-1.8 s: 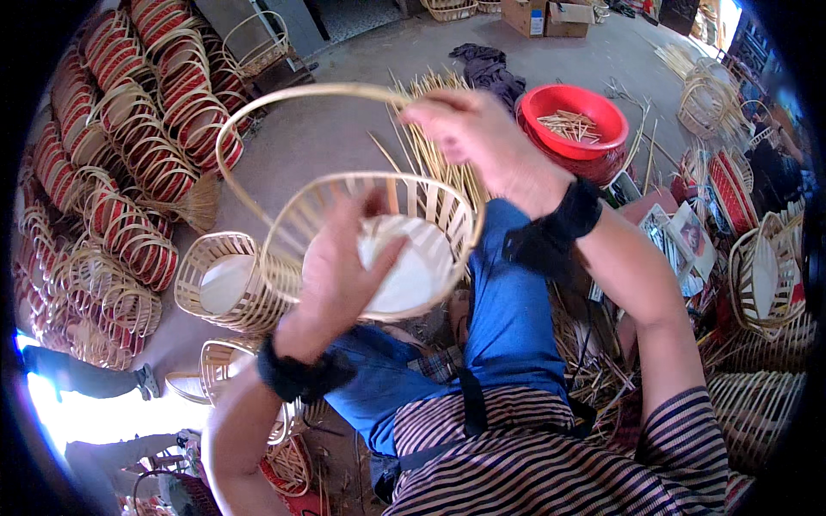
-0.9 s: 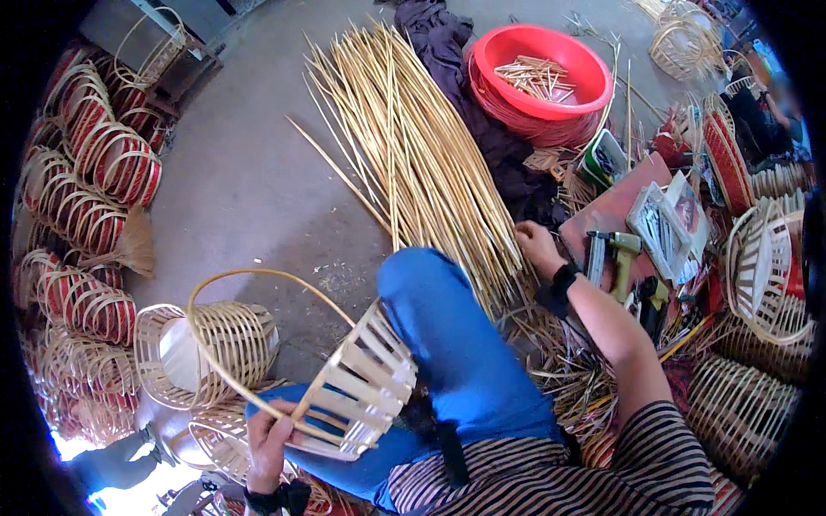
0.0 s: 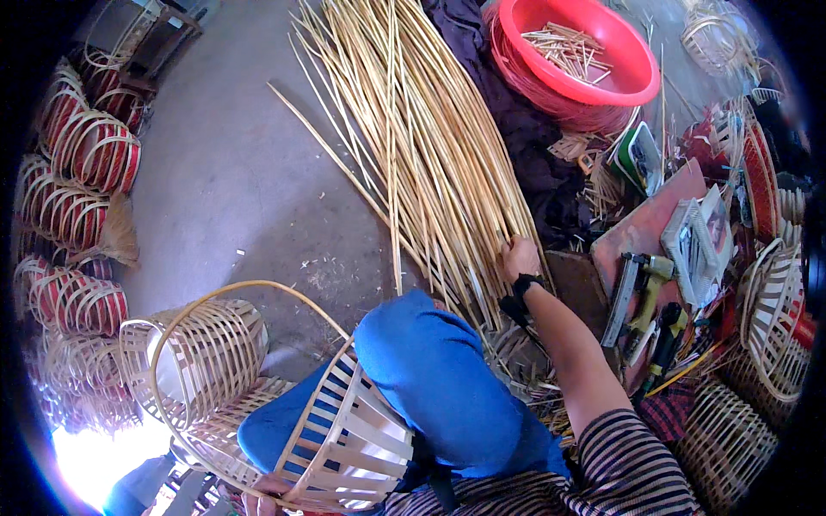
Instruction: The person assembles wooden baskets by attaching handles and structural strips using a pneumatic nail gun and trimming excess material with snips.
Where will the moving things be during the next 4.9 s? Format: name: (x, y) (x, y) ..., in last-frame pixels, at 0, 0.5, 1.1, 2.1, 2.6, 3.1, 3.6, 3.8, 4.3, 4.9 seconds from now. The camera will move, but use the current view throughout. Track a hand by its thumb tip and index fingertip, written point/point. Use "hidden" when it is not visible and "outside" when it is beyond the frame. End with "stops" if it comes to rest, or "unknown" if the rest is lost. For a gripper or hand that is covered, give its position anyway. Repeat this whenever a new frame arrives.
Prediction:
slatted wooden basket with handle: (346, 432) (355, 391) (381, 371) (372, 373) (366, 350) (381, 379) (457, 368) (397, 384) (383, 399) (390, 405)
long rattan strip: hidden (493, 162) (510, 182) (242, 294) (178, 310) (232, 278) (180, 99) (242, 271) (252, 316) (259, 325)
yellow-green nail gun with black cap: (669, 335) (669, 335) (669, 335) (669, 335) (669, 335) (642, 371) (589, 425) (555, 453) (496, 489) (489, 488)
left hand: (281, 451)/(291, 449) (285, 443)/(289, 433) (327, 380)/(332, 372) (342, 335)/(341, 312) (368, 381)/(312, 337) (419, 371)/(341, 303) (482, 341)/(428, 264) (434, 359)/(359, 302) (412, 380)/(315, 327) (423, 385)/(321, 330)
right hand: (511, 236)/(519, 237) (522, 226)/(521, 232) (558, 249)/(547, 249) (443, 402)/(444, 400) (591, 298)/(599, 285) (605, 236)/(610, 221) (546, 231)/(540, 206) (574, 374)/(564, 346) (527, 440)/(513, 425) (528, 439)/(513, 425)

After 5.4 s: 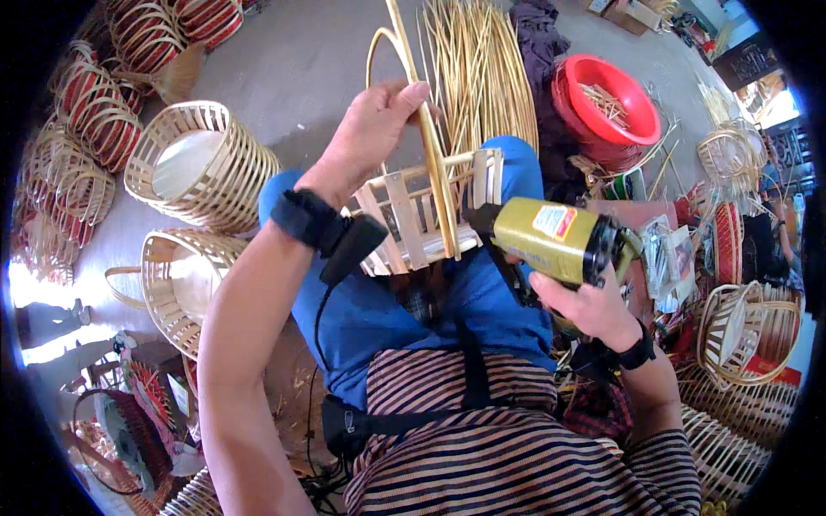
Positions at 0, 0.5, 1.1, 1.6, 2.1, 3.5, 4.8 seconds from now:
slatted wooden basket with handle: (423, 213) (428, 226) (409, 210) (345, 215) (383, 140) (459, 134) (468, 129)
long rattan strip: (416, 84) (427, 87) (338, 56) (210, 103) (221, 64) (204, 134) outside
yellow-green nail gun with black cap: (552, 243) (524, 210) (606, 259) (634, 323) (629, 322) hidden hidden
olive nail gun with silver magazine: (629, 252) (629, 252) (629, 252) (629, 252) (629, 252) (602, 204) (636, 180)
left hand: (439, 87)/(428, 77) (441, 84)/(458, 99) (325, 85)/outside (244, 42)/(249, 23) (222, 13)/outside (377, 63)/(356, 55) outside
right hand: (543, 279)/(539, 244) (522, 246)/(519, 208) (608, 271)/(610, 251) (630, 327)/(652, 318) (621, 305)/(625, 311) (578, 227)/(564, 205) (623, 201)/(611, 182)

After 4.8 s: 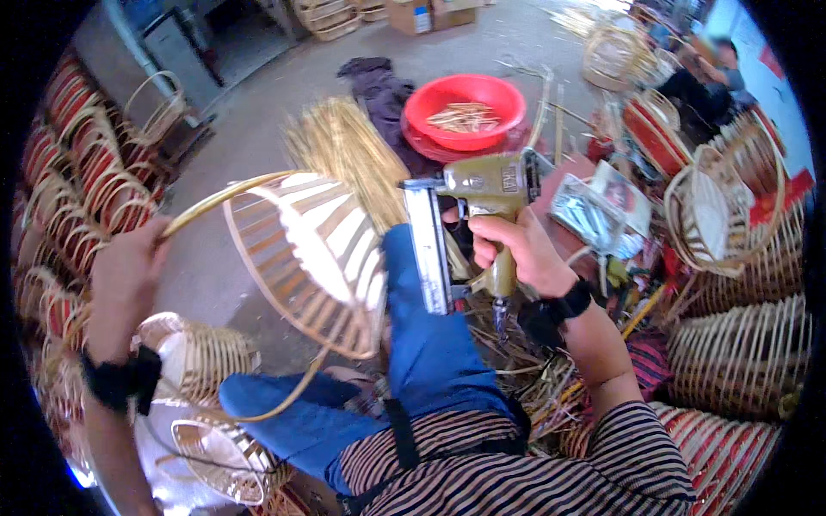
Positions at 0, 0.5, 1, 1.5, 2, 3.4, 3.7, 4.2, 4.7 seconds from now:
slatted wooden basket with handle: (314, 262) (325, 330) (318, 342) (321, 342) (317, 340) (299, 364) stops
long rattan strip: (174, 224) (152, 206) (68, 184) (175, 302) (198, 281) (180, 307) (199, 303) (211, 281) (213, 292)
olive nail gun with silver magazine: (475, 200) (553, 251) (549, 248) (549, 248) (549, 248) (549, 248) (562, 252) (543, 223) (400, 269)
left hand: (170, 234)/(176, 214) (286, 218)/(294, 215) (200, 213)/(177, 197) (174, 309)/(164, 291) (208, 282)/(181, 231) (169, 330)/(167, 295) (191, 318)/(184, 279) (210, 291)/(201, 260) (218, 295)/(205, 291)
right hand: (490, 218)/(474, 208) (561, 237)/(563, 237) (288, 224)/(309, 221) (289, 238)/(315, 227) (277, 228)/(292, 184) (402, 223)/(420, 174) (569, 251)/(587, 236) (539, 228)/(546, 219) (401, 291)/(388, 267)

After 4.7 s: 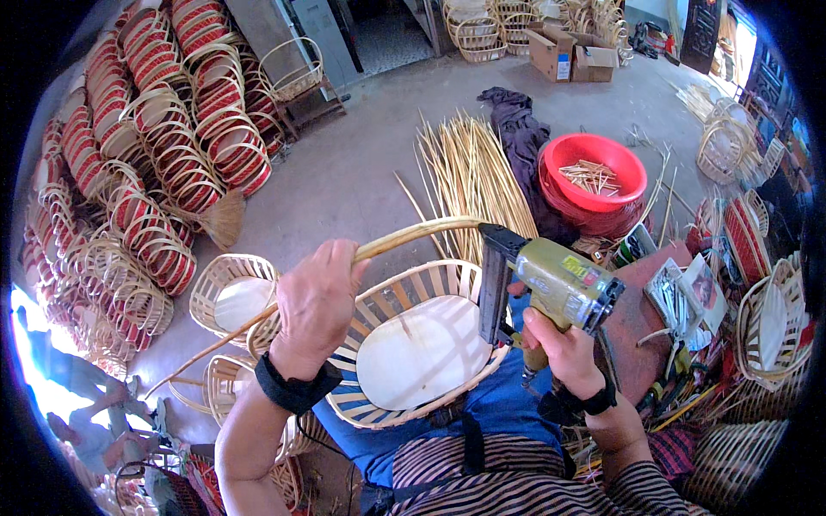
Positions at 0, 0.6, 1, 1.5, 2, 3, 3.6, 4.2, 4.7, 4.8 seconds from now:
slatted wooden basket with handle: (413, 343) (413, 346) (411, 352) (408, 350) (426, 343) (415, 349) (397, 355) (426, 349) (429, 379) (427, 372)
long rattan strip: (365, 252) (373, 246) (398, 240) (398, 231) (346, 248) (368, 246) (362, 228) (356, 257) (445, 190) (423, 201)
olive nail gun with silver magazine: (549, 284) (549, 295) (493, 310) (490, 302) (544, 255) (506, 320) (415, 365) stops
left hand: (371, 256)/(359, 248) (378, 251)/(364, 245) (387, 245)/(395, 220) (387, 240)/(388, 209) (334, 271)/(329, 239) (373, 249)/(360, 244) (364, 233)/(352, 221) (342, 280)/(334, 255) (353, 270)/(340, 257) (355, 272)/(346, 266)
right hand: (535, 303)/(529, 281) (525, 314)/(521, 298) (482, 342)/(486, 323) (485, 319)/(476, 296) (529, 275)/(522, 248) (488, 349)/(474, 316) (426, 349)/(402, 275) (375, 247)/(389, 215) (354, 323)/(316, 234) (364, 333)/(311, 248)

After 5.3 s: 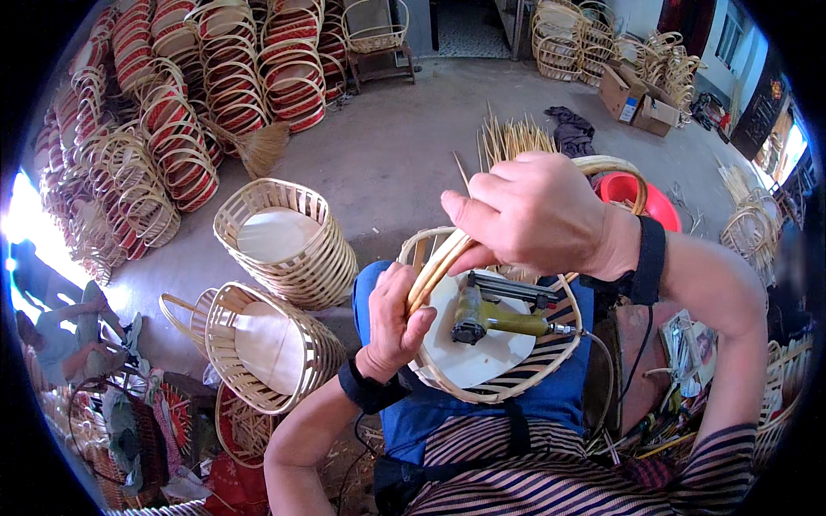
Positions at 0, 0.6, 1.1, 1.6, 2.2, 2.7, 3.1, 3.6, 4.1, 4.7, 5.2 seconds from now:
slatted wooden basket with handle: (490, 322) (475, 313) (494, 309) (496, 310) (495, 312) (475, 301) (449, 273) (395, 334) (360, 368) (389, 357) (396, 356)
long rattan strip: (445, 255) (495, 171) (526, 170) (527, 171) (528, 168) (501, 112) (432, 74) (380, 177) (342, 193) (366, 187) (368, 194)
olive nail gun with silver magazine: (497, 313) (478, 298) (494, 285) (586, 303) (586, 314) (648, 287) (633, 350) (642, 334) stops
left hand: (447, 296)/(432, 286) (425, 264)/(420, 269) (459, 256)/(453, 253) (488, 234)/(477, 237) (487, 235)/(475, 243) (396, 275)/(398, 270) (415, 251)/(396, 255) (327, 304)/(321, 325) (243, 433)/(254, 441) (301, 405)/(305, 407) (313, 407)/(312, 411)
right hand: (478, 253)/(473, 189) (485, 297)/(487, 247) (516, 296)/(508, 272) (575, 333)/(580, 272) (568, 341)/(581, 263) (637, 304)/(635, 291) (636, 351)/(635, 350) (569, 326)/(575, 315) (550, 339)/(556, 338) (536, 338)/(541, 345) (499, 343)/(501, 344)

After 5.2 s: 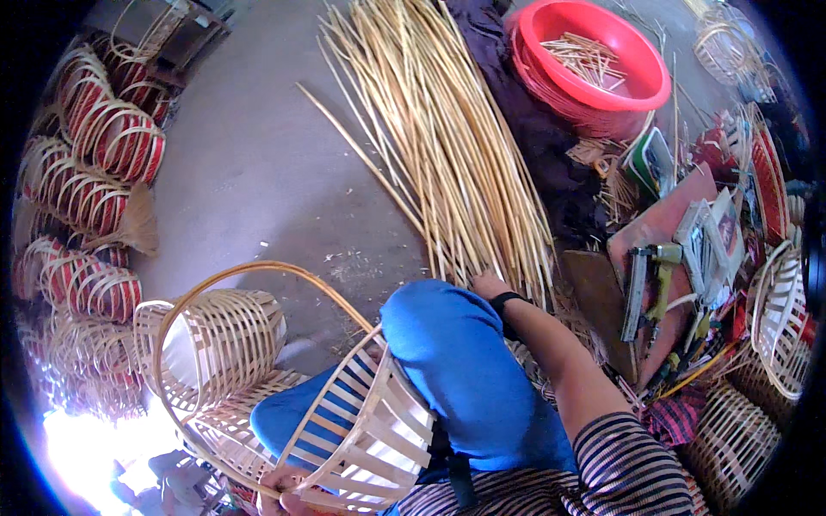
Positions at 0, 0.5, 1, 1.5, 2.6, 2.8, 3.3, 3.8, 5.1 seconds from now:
slatted wooden basket with handle: (359, 426) (386, 402) (393, 399) (371, 424) (371, 412) (377, 410) (389, 390) (388, 396) (377, 377)
long rattan strip: (219, 276) (201, 280) (204, 288) (202, 312) (219, 291) (214, 270) (208, 267) (201, 291) (212, 280)
long rattan strip: hidden hidden hidden hidden hidden (499, 149) (497, 134) (487, 192) (216, 311)
left hand: outside (358, 430)/(304, 398) (355, 389)/(342, 361) (355, 476)/(338, 460) outside (377, 487)/(360, 470) (358, 391)/(346, 365) (349, 386)/(336, 359) (257, 294)/(281, 287)
right hand: (479, 279)/(483, 275) (545, 263)/(544, 254) (557, 242)/(546, 247) (542, 236)/(541, 226) (519, 221)/(519, 194) (535, 230)/(537, 204) (543, 223)/(544, 220) (549, 281)/(541, 287) (405, 407)/(420, 395)

